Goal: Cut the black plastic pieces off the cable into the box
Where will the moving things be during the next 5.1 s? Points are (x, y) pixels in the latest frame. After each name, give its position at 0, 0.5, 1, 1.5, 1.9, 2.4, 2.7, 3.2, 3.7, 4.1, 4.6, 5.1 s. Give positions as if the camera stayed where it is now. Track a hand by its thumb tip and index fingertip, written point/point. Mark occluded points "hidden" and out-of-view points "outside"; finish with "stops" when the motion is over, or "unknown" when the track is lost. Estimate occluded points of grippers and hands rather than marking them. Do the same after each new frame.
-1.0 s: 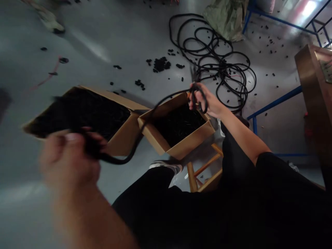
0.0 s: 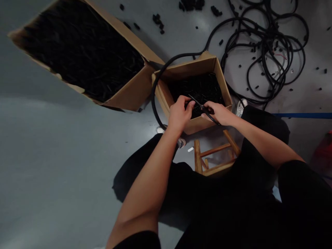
left hand: (193, 102)/(191, 102) (200, 102)/(194, 111) (199, 107)/(195, 113) (198, 97)/(194, 98) (202, 103)/(200, 107) (200, 103)/(195, 111) (202, 103)/(198, 112) (197, 100)/(194, 102) (205, 106)/(200, 112) (199, 103)/(197, 109) (198, 102)/(195, 104) (203, 101)/(198, 110)
right hand: (200, 117)/(203, 111) (205, 116)/(202, 113) (208, 117)/(207, 115) (207, 115)/(205, 110) (205, 112)/(206, 108) (205, 115)/(206, 113) (205, 115)/(207, 112) (206, 118)/(205, 114) (205, 116)/(206, 113) (206, 115)/(207, 114) (207, 116)/(208, 114) (205, 114)/(207, 114)

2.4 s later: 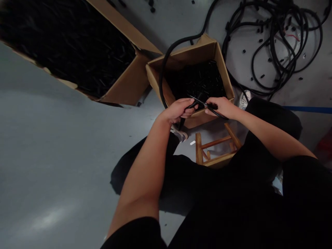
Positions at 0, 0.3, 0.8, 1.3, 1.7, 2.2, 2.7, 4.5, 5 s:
long black cable: (202, 33) (202, 34) (200, 32) (201, 30) (204, 26) (205, 31) (207, 29) (218, 20) (216, 18)
left hand: (200, 100)/(194, 107) (201, 99)/(198, 108) (197, 95)/(194, 97) (205, 102)/(200, 108) (199, 99)/(197, 105) (198, 97)/(195, 98) (203, 96)/(198, 107) (198, 94)/(195, 98) (189, 92)/(189, 93)
right hand: (205, 112)/(207, 109) (205, 112)/(207, 108) (207, 114)/(206, 109) (205, 112)/(207, 109) (206, 111)/(208, 110) (208, 112)/(208, 110) (205, 111)/(207, 110) (207, 109)/(203, 103) (208, 113)/(204, 104)

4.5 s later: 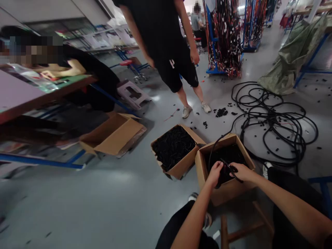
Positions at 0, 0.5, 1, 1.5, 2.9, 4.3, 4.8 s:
long black cable: (232, 129) (231, 129) (231, 130) (230, 132) (228, 134) stops
left hand: (225, 160)/(223, 165) (220, 160)/(219, 162) (225, 163)/(223, 165) (221, 160)/(218, 163) (227, 169)/(224, 172) (224, 168)/(223, 175) (226, 172)/(223, 176)

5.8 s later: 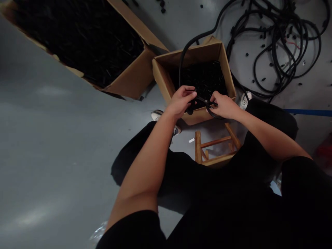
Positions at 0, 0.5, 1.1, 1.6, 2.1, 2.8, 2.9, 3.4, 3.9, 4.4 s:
left hand: (196, 94)/(191, 92) (201, 96)/(195, 97) (201, 94)/(196, 97) (199, 94)/(196, 100) (199, 94)/(198, 103) (197, 92)/(195, 101) (198, 93)/(195, 100) (193, 92)/(188, 90) (199, 98)/(191, 93) (201, 99)/(191, 96)

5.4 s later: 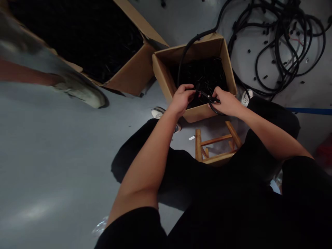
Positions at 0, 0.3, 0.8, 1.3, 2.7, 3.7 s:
left hand: (193, 92)/(193, 88) (201, 94)/(195, 93) (201, 90)/(199, 97) (202, 91)/(200, 94) (197, 88)/(192, 88) (200, 89)/(197, 98)

